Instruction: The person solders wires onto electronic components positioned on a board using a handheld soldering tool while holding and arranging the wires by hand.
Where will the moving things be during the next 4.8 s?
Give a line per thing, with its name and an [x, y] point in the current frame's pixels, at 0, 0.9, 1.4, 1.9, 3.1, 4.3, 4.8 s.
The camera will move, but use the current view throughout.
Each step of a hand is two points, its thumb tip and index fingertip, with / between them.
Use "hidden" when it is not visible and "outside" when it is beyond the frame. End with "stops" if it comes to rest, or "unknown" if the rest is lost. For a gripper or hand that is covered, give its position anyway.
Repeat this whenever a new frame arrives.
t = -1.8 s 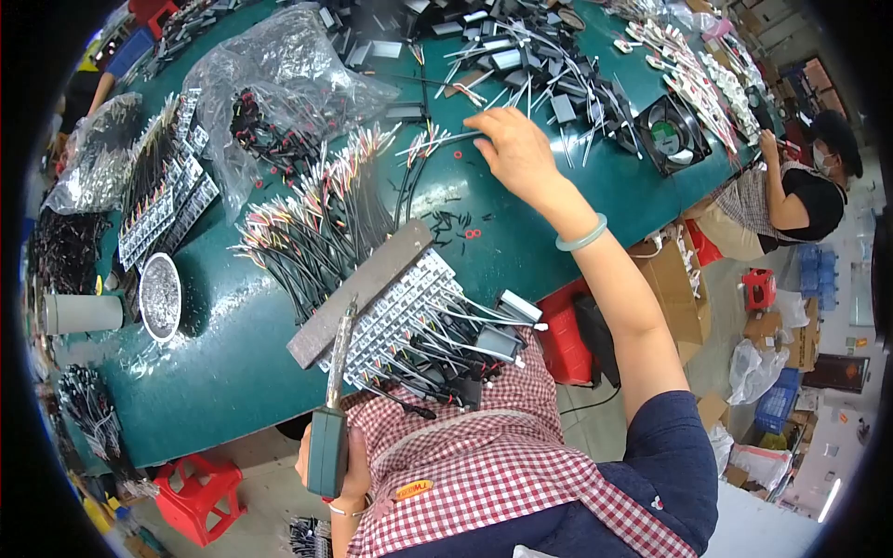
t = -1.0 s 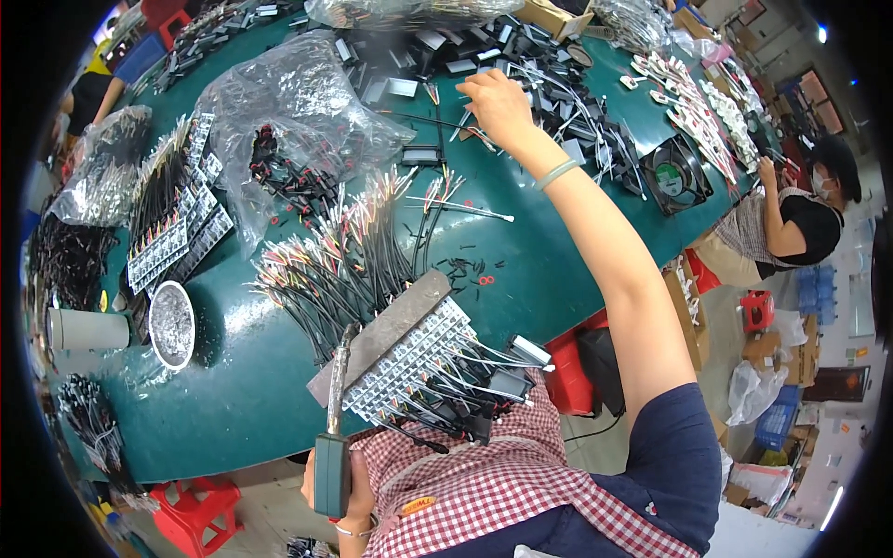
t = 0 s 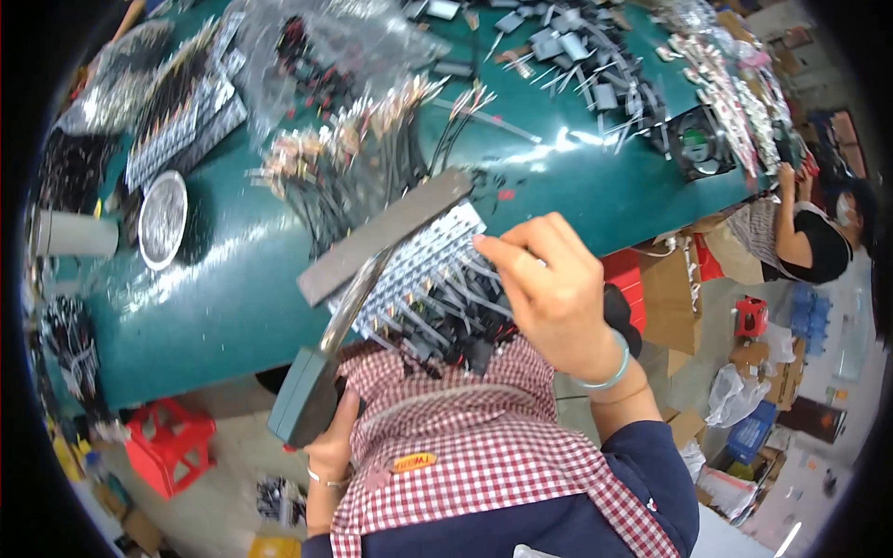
green soldering gun: [315, 370] [353, 381] [363, 383] [359, 388] [358, 383] [279, 282] [98, 251]
left hand: [346, 395]/[314, 366] [363, 406]/[353, 391] [365, 405]/[355, 391] [362, 411]/[350, 398] [364, 410]/[353, 395] [324, 341]/[259, 320] [157, 305]/[122, 304]
right hand: [507, 260]/[489, 243] [442, 295]/[431, 285] [441, 297]/[429, 285] [439, 296]/[429, 285] [432, 298]/[427, 288] [471, 256]/[469, 240] [531, 112]/[536, 101]

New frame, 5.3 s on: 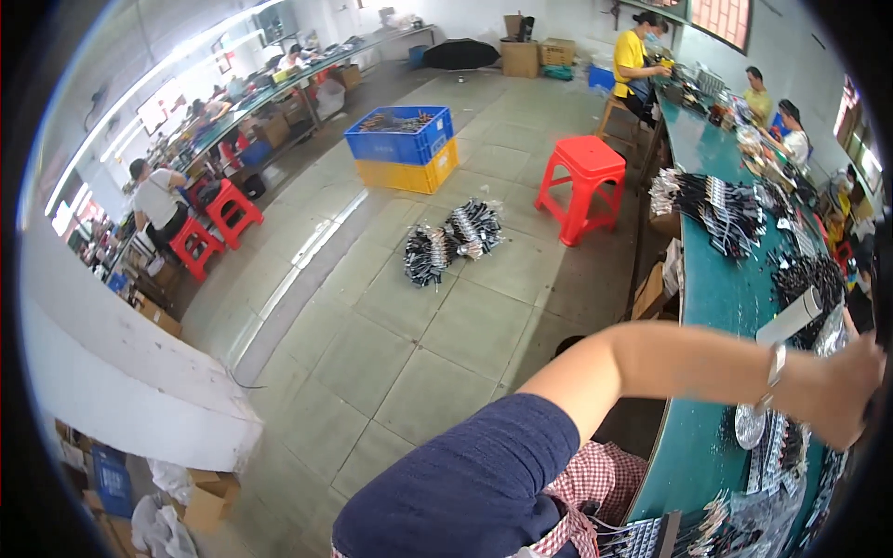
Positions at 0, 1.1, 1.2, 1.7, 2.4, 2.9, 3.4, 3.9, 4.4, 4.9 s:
green soldering gun: hidden [714, 482] [718, 463] [722, 490] [681, 473] [627, 457] [615, 475] [611, 477] [611, 478] [610, 484]
left hand: [846, 426]/[850, 409] [704, 504]/[721, 485] [700, 496]/[716, 476] [693, 505]/[719, 489] [653, 488]/[668, 479] [602, 466]/[623, 461] [600, 474]/[614, 476] stops
right hand: outside outside outside outside outside [606, 552]/[620, 554] stops

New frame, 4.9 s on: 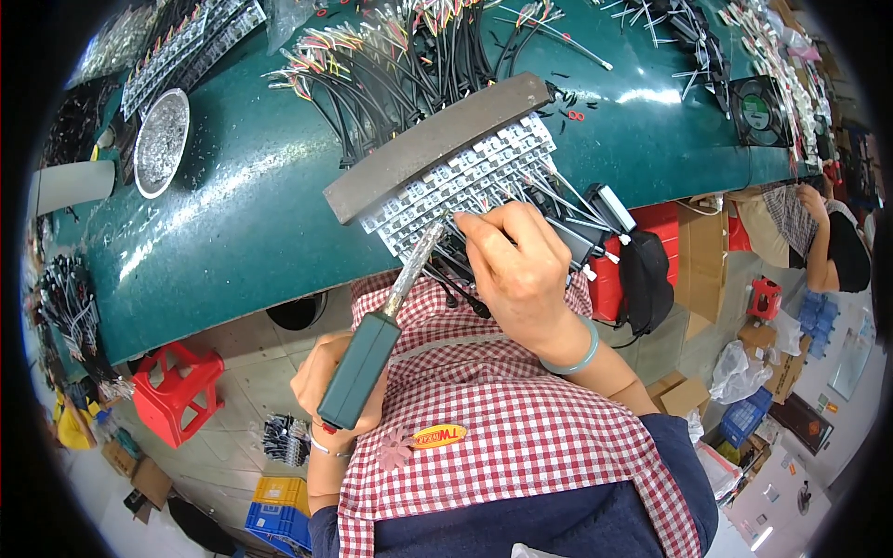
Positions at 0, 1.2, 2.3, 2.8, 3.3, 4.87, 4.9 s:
green soldering gun: [374, 332] [365, 342] [331, 356] [324, 326] [316, 321] [354, 349] [354, 349]
left hand: [377, 360]/[364, 345] [372, 363]/[356, 343] [353, 364]/[337, 350] [348, 338]/[329, 326] [343, 333]/[321, 321] [364, 370]/[352, 354] [364, 370]/[353, 353]
right hand: [476, 233]/[466, 217] [470, 231]/[466, 217] [474, 241]/[469, 227] [640, 68]/[636, 60] [646, 44]/[639, 32] [452, 244]/[439, 233] [452, 244]/[439, 233]

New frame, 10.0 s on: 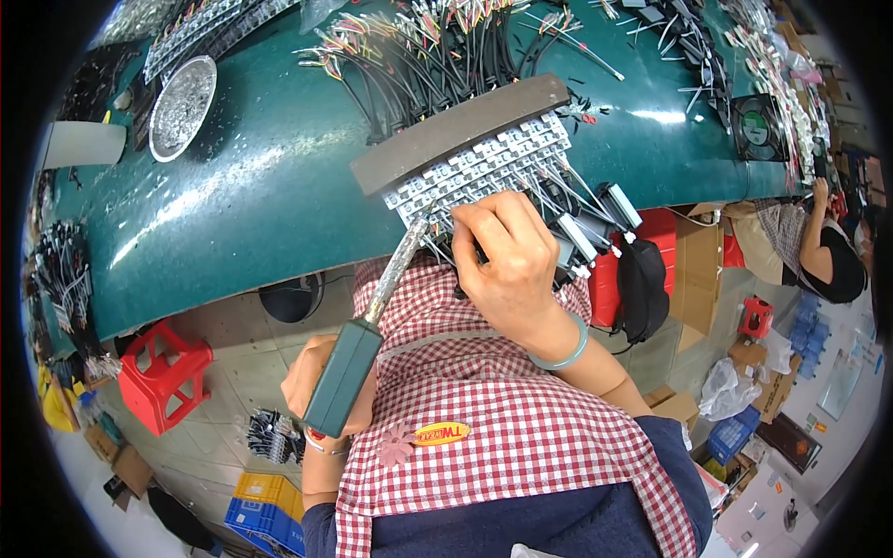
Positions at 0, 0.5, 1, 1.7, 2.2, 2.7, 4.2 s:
green soldering gun: [357, 342] [361, 333] [367, 329] [374, 324] [366, 331] [370, 327] [194, 275]
small black module with white wires: hidden [478, 247] [478, 246] [474, 240] [475, 241] [474, 242] [528, 287]
left hand: [367, 354]/[349, 336] [368, 358]/[355, 338] [372, 353]/[358, 332] [373, 353]/[360, 334] [374, 352]/[358, 333] [368, 355]/[360, 338] [232, 285]/[201, 270]
right hand: [468, 223]/[464, 214] [465, 223]/[466, 215] [466, 220]/[469, 214] [464, 220]/[469, 217] [465, 219]/[470, 220] [461, 221]/[468, 220] [635, 43]/[627, 30]

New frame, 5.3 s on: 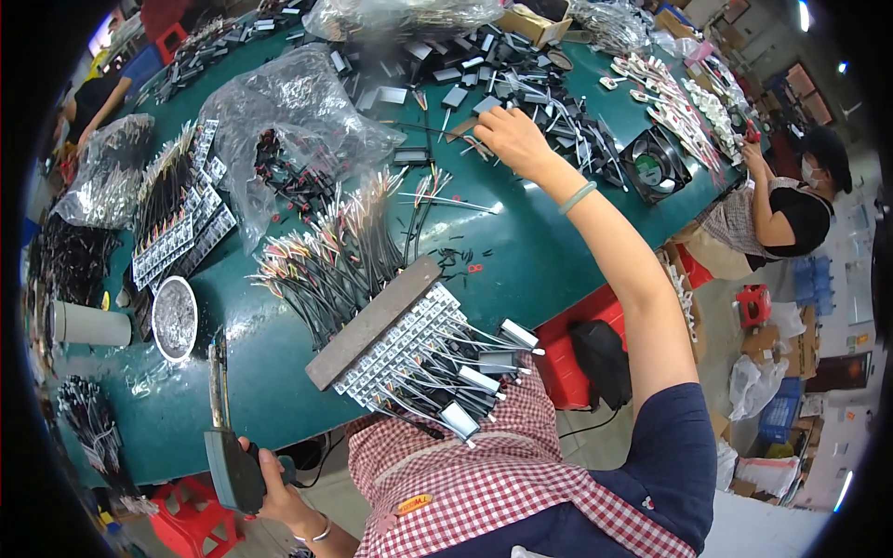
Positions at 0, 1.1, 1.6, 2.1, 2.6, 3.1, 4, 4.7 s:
green soldering gun: [229, 446] [270, 453] [308, 482] [342, 480] [346, 477] [338, 488] [350, 476] [331, 493]
small black module with white wires: [487, 106] [460, 394] hidden hidden hidden hidden hidden hidden
left hand: [259, 452]/[234, 442] [303, 460]/[271, 445] [340, 497]/[307, 481] [359, 497]/[343, 489] [358, 499]/[346, 493] [351, 503]/[340, 494] [357, 496]/[345, 489] [348, 503]/[334, 494]
right hand: [488, 138]/[485, 137] [472, 389]/[453, 380] [392, 402]/[381, 399] stops

